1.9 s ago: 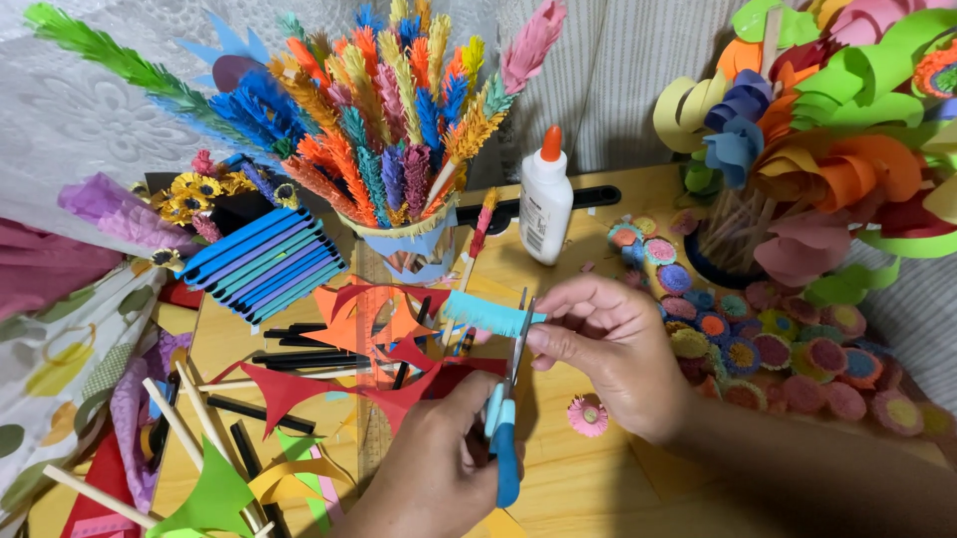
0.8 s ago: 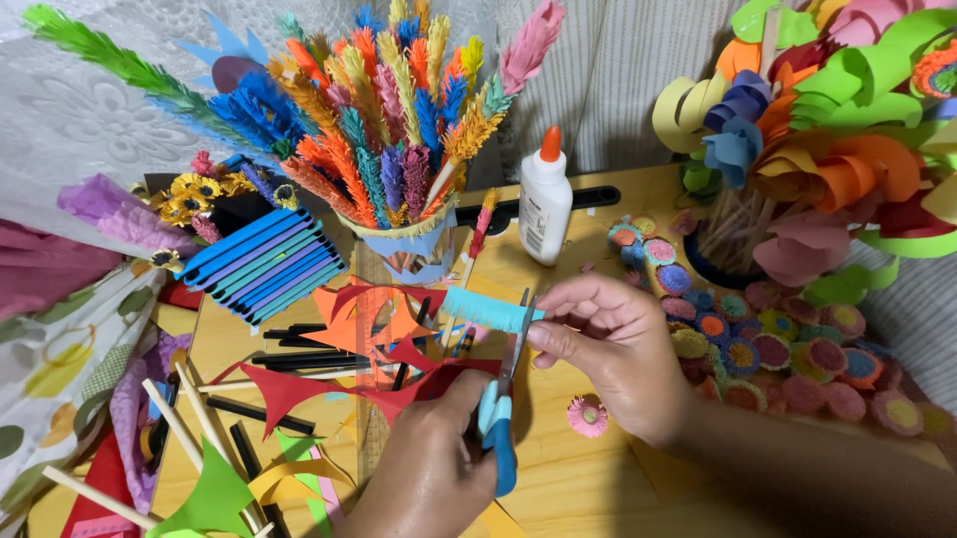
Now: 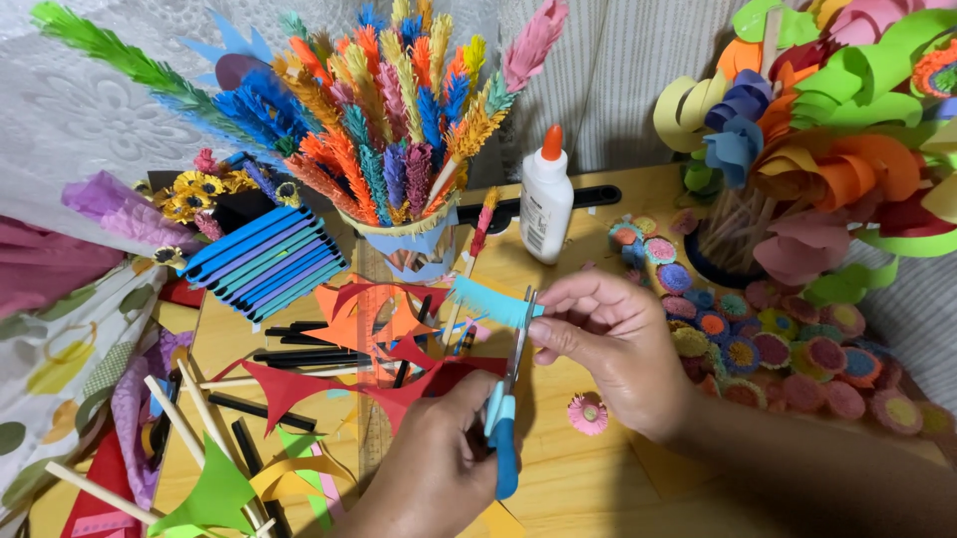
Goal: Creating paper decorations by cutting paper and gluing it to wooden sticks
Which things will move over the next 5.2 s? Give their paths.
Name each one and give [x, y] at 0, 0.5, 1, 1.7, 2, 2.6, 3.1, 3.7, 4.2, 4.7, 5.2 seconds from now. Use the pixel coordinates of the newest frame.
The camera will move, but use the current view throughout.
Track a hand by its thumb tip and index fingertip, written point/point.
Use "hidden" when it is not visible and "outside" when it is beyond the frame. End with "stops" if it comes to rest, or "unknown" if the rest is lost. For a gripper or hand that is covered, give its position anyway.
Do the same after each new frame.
blue-handled scissors: [508, 384] [505, 383] [503, 384] [492, 392] stops
left hand: [505, 443]/[513, 422] [499, 437]/[508, 412] [498, 442]/[506, 427] [460, 460]/[484, 420] [461, 456]/[482, 420] [459, 458]/[496, 425] [456, 461]/[483, 426] [461, 458]/[491, 425] [461, 458]/[488, 432] [459, 462]/[487, 435] [460, 461]/[487, 425]
right hand: [534, 333]/[539, 307] [535, 332]/[540, 307] [530, 337]/[536, 303] [540, 344]/[521, 322] stops

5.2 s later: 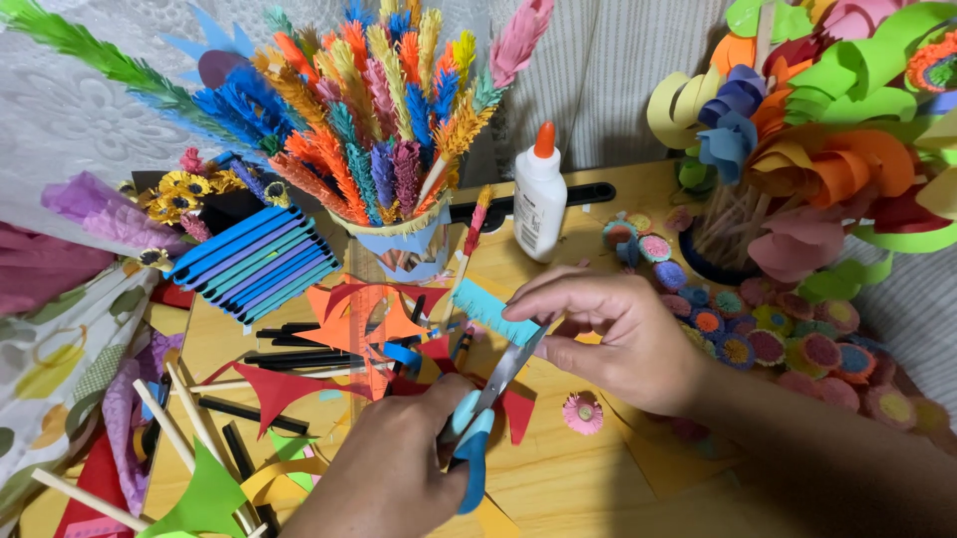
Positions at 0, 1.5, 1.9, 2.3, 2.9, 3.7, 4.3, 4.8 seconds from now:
blue-handled scissors: [487, 396] [489, 399] [489, 399] [483, 403] [479, 436] [483, 451] stops
light blue paper strip: [496, 314] [494, 316] [496, 315] [496, 309] [542, 258] [580, 288] [626, 245] [656, 227]
left hand: [456, 461]/[482, 425] [455, 462]/[483, 435] [452, 463]/[483, 428] [446, 474]/[476, 428] [444, 500]/[421, 461] [448, 323]/[440, 327] [422, 311]/[413, 315] [337, 326]/[334, 328]
right hand: [532, 346]/[509, 316] [529, 350]/[507, 321] [530, 350]/[505, 319] [533, 344]/[506, 314] [559, 285]/[556, 268] [597, 320]/[580, 285] [644, 289]/[632, 244] [669, 277]/[665, 224]

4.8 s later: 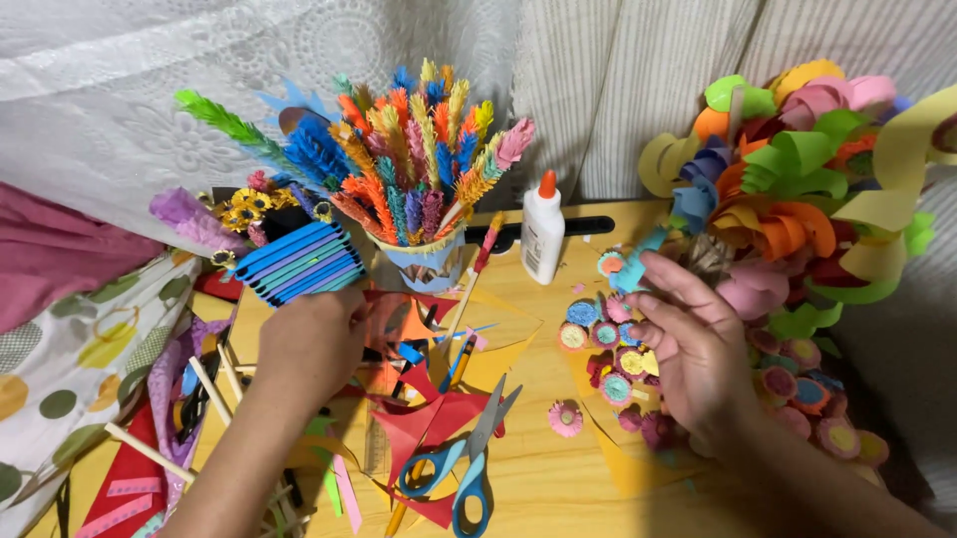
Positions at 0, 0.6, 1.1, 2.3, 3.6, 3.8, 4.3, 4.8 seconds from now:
light blue paper strip: [639, 262] [622, 267] [613, 272] [509, 314] [509, 316] [503, 316] [508, 317] hidden
stick with red, pink and yellow paper fringe: [474, 276] [474, 276] [473, 252] [537, 292] [530, 298] [523, 296] [519, 302] [514, 303]
stick with green and teal paper fringe: [269, 149] [269, 149] [269, 149] [269, 149] outside [276, 254] [479, 294] [493, 294]
left hand: [359, 325]/[356, 326] [470, 332]/[444, 333] [474, 313]/[448, 331] [460, 348]/[462, 358] outside [241, 222]/[185, 220] [482, 280]/[469, 274] [494, 273]/[483, 272]
right hand: [646, 305]/[647, 259] [630, 314]/[633, 267] [620, 317]/[621, 271] [518, 345]/[513, 332] [516, 350]/[514, 336] [513, 353]/[510, 341] [513, 356]/[504, 343] [509, 357]/[502, 345]

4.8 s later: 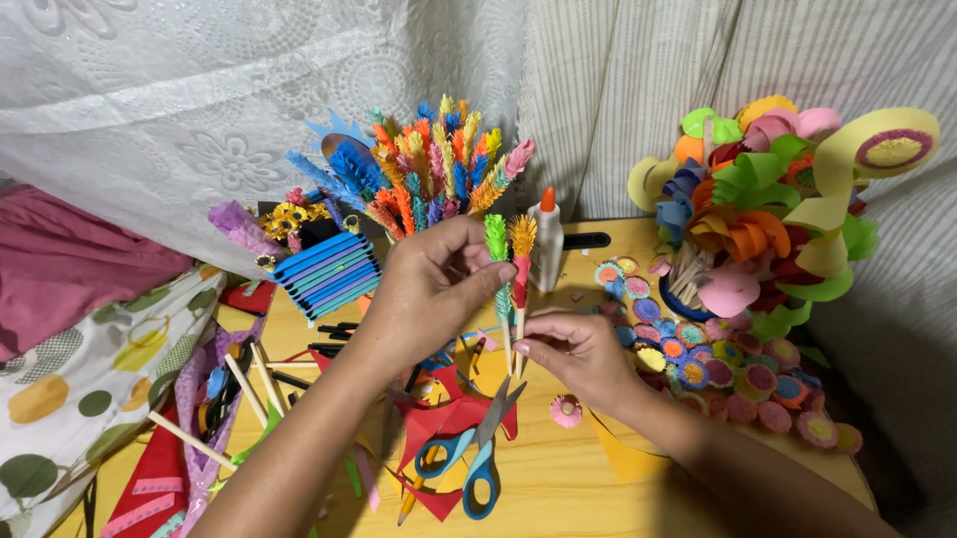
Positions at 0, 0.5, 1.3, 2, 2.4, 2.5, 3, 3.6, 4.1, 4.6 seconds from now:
light blue paper strip: hidden hidden [507, 318] [509, 317] [509, 316] [508, 317] [509, 316] [495, 344] [512, 319] [514, 321]
stick with red, pink and yellow paper fringe: [520, 302] [519, 302] [520, 300] [522, 302] [523, 301] [524, 302] [525, 301] [498, 321] [305, 261] [369, 65]
stick with green and teal paper fringe: [502, 287] [502, 288] [291, 221] [247, 153] [264, 146] [271, 141] [301, 124] [309, 140] [309, 140] hidden
left hand: [504, 269]/[495, 268] [506, 270]/[494, 269] [268, 193]/[215, 181] [204, 110]/[157, 123] [227, 103]/[194, 116] [238, 98]/[210, 93] [292, 90]/[261, 75] [473, 348]/[448, 285] [328, 256]/[310, 249] outside/[328, 1]
right hand: [516, 349]/[510, 339] [514, 348]/[509, 340] [516, 348]/[510, 335] [517, 350]/[511, 336] [517, 349]/[511, 339] [517, 350]/[511, 336] [518, 349]/[512, 336] [510, 371]/[506, 356] [523, 351]/[516, 335] [527, 349]/[518, 335]

